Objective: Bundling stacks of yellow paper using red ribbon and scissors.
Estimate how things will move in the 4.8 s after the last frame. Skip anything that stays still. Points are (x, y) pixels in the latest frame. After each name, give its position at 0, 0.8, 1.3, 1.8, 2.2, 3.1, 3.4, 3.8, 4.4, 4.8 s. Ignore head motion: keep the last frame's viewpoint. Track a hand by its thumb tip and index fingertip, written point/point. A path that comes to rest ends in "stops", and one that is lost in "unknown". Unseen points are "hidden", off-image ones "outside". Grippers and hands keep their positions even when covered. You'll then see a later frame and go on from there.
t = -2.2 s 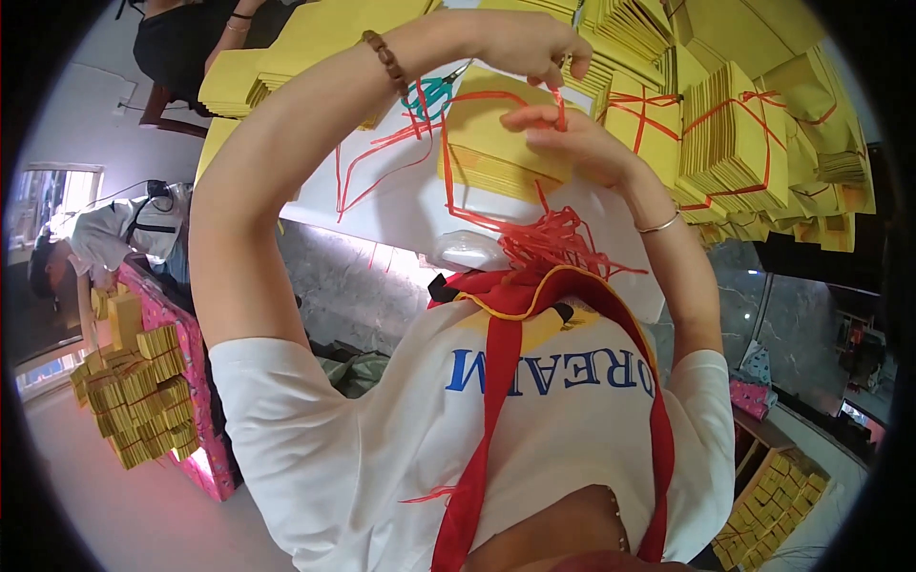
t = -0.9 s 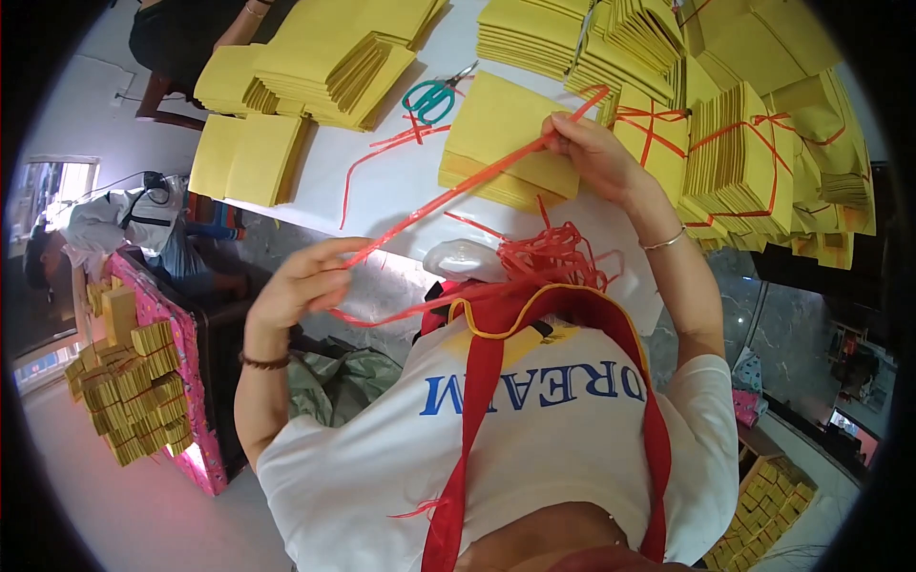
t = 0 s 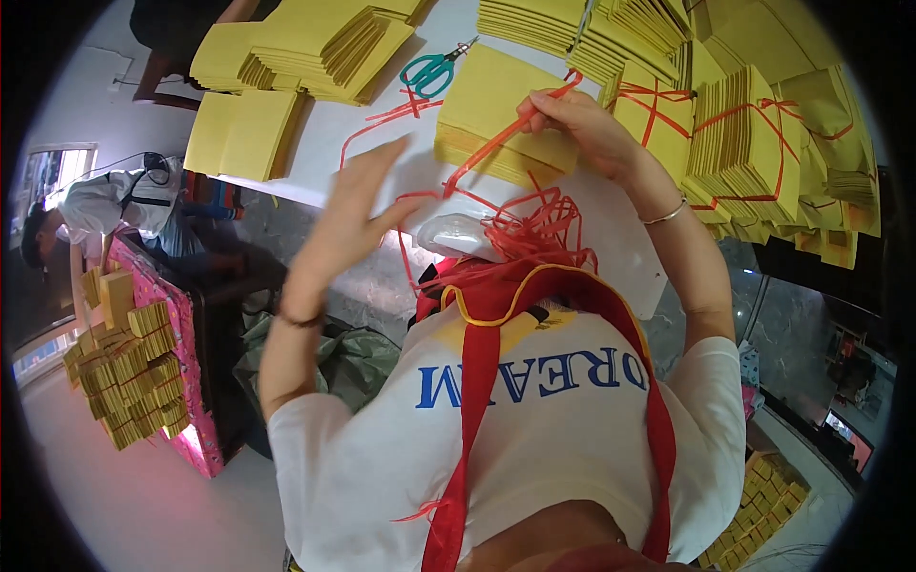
red ribbon: (494, 143) (525, 88) (536, 93) (545, 66) (572, 120) (544, 108) (531, 95) (522, 99) (509, 118) (513, 129)
left hand: (414, 207)/(407, 138) (501, 152)/(506, 125) (502, 156)/(504, 131) (504, 164)/(508, 135) (502, 161)/(505, 136) (499, 150)/(504, 131) (500, 151)/(503, 129) (500, 165)/(505, 132) (476, 186)/(486, 176) (480, 190)/(479, 184)
right hand: (536, 94)/(531, 127) (530, 38)/(526, 56) (559, 9)/(542, 19) outside outside/(576, 18) (586, 69)/(592, 96) (554, 52)/(553, 68) (528, 56)/(534, 72) (521, 80)/(526, 93) (520, 90)/(516, 102)

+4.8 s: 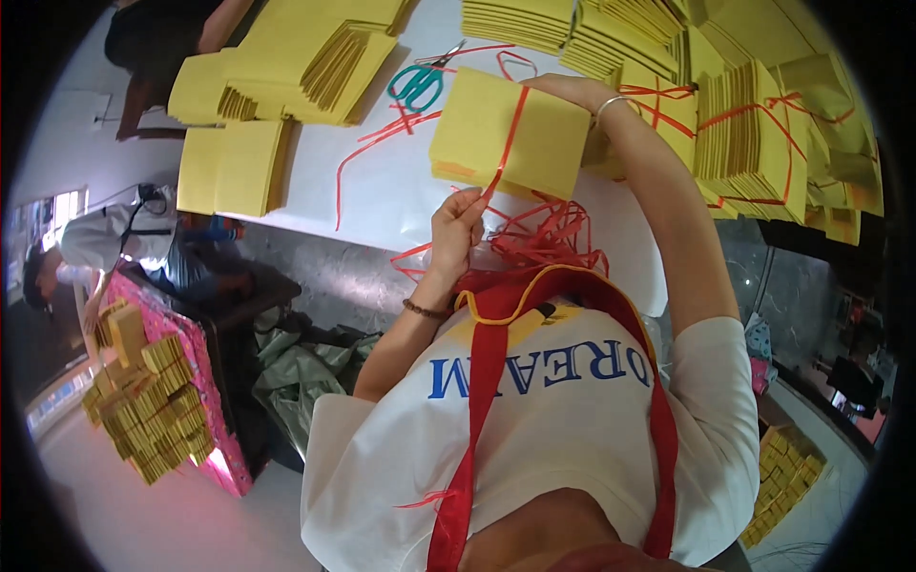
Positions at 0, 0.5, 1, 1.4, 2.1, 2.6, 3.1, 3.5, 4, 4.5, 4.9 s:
stack of yellow paper: (508, 133) (495, 137) (446, 135) (502, 131) (502, 163) (504, 170) (502, 151) (501, 156) (493, 146) (490, 142) (495, 150)
red ribbon: (511, 136) (493, 133) (500, 191) (528, 192) (484, 87) (472, 136) (472, 138) (473, 147) (495, 150) (493, 131) (513, 119)
left hand: (483, 202)/(481, 196) (462, 191)/(456, 184) (381, 164)/(380, 118) (434, 135)/(484, 110) (446, 134)/(495, 107) (522, 101)/(544, 72) (454, 102)/(461, 83) (443, 113)/(454, 92) (466, 100)/(476, 89) (454, 131)/(457, 132) (481, 142)/(489, 125)
right hand: (514, 94)/(511, 106) (512, 118)/(510, 128) (514, 91)/(485, 74) (549, 90)/(525, 86) (494, 102)/(485, 111) (479, 137)/(470, 135) (471, 112)/(469, 124) (478, 125)/(473, 130) (512, 107)/(500, 102) (535, 74)/(522, 71) (568, 13)/(544, 28)

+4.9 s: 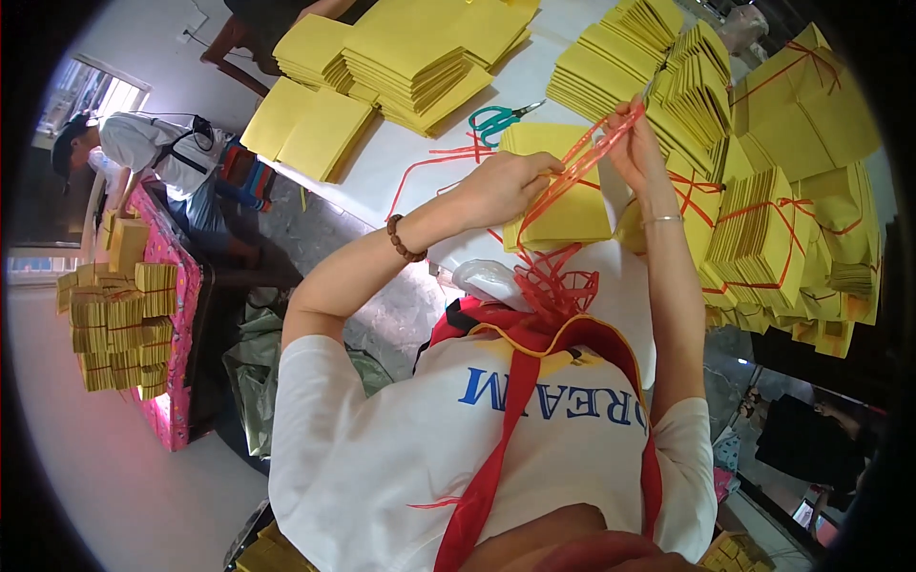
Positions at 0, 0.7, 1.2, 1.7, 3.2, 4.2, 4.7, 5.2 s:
stack of yellow paper: (558, 186) (549, 178) (549, 187) (553, 188) (552, 186) (548, 189) (553, 193) (519, 152)
red ribbon: (572, 172) (563, 154) (564, 157) (570, 165) (543, 160) (548, 185) (554, 193) (513, 155)
left hand: (545, 179)/(554, 169) (541, 201)/(548, 179) (530, 215)/(532, 196) (523, 211)/(535, 183) (532, 222)/(540, 183) (544, 264)/(539, 260) (536, 268)/(533, 248) (440, 188)/(439, 153)
right hand: (638, 100)/(617, 106) (611, 94)/(601, 101) (642, 109)/(618, 94) (711, 198)/(694, 174) (537, 116)/(536, 125) (542, 131)/(543, 141) (561, 130)/(563, 142) (640, 134)/(628, 155)

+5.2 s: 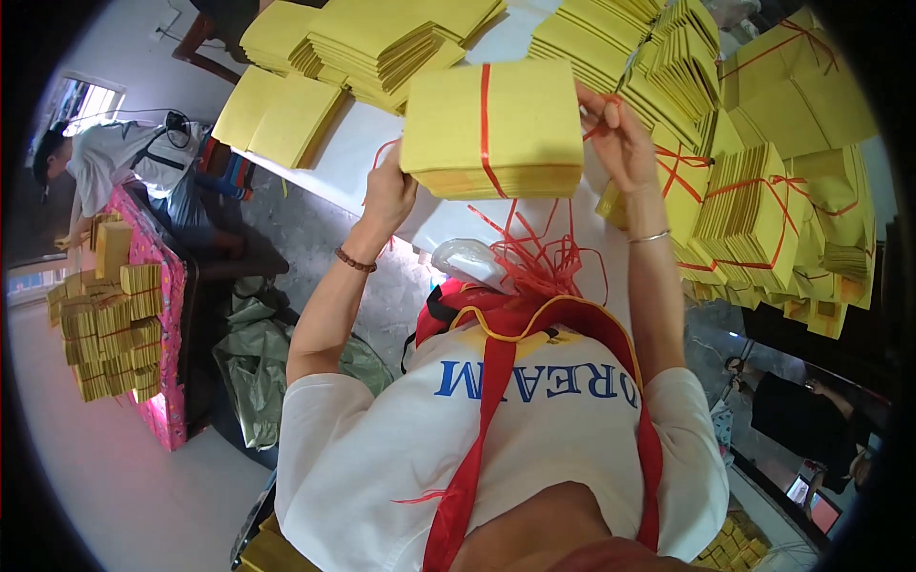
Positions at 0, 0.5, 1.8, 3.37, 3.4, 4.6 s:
stack of yellow paper: (491, 129) (525, 166) (519, 176) stops
red ribbon: (485, 132) (526, 163) (519, 180) (527, 160) (524, 164) (518, 142)
left hand: (412, 169)/(409, 134) (407, 153)/(433, 125) (542, 145)/(558, 138) (568, 123)/(622, 91) (567, 126)/(621, 96) (506, 141)/(509, 132)
right hand: (621, 106)/(608, 128) (574, 148)/(586, 128) (620, 35)/(589, 49) (533, 139)/(522, 134) (532, 137)/(522, 133) (537, 118)/(531, 123)

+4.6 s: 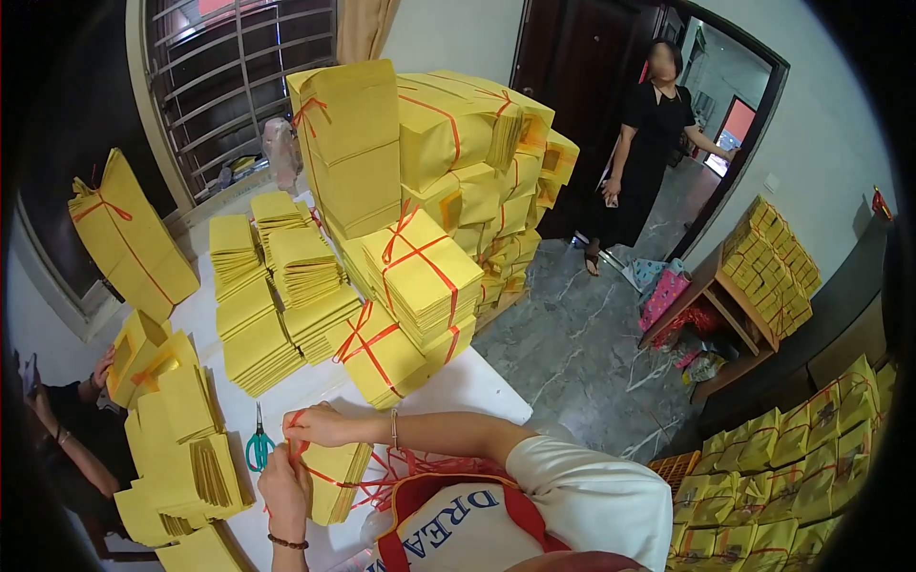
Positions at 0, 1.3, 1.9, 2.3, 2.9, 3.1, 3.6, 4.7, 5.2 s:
right hand: (288, 433)/(291, 435) (312, 453)/(311, 444) (319, 430)/(329, 419) (304, 440)/(296, 433) (304, 460)/(301, 456) (302, 464)/(301, 463) (301, 457)/(304, 459) (296, 459)/(304, 458) (288, 445)/(292, 447)

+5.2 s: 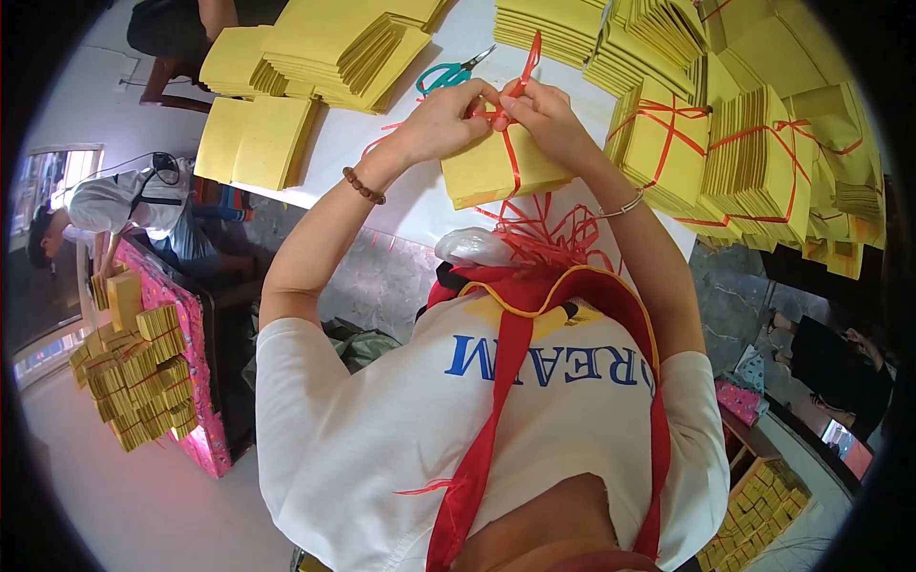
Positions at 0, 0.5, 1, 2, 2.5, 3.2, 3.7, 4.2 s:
left hand: (492, 120)/(491, 106) (494, 128)/(475, 123) (484, 117)/(487, 101) (491, 122)/(486, 114) (493, 120)/(490, 124) (502, 106)/(496, 121) (506, 94)/(497, 104) (476, 101)/(472, 98)
right hand: (507, 101)/(503, 106) (499, 101)/(495, 103) (494, 99)/(492, 100) (499, 123)/(506, 104) (513, 116)/(524, 105) (510, 130)/(520, 123) (521, 131)/(525, 128) (535, 150)/(543, 146)

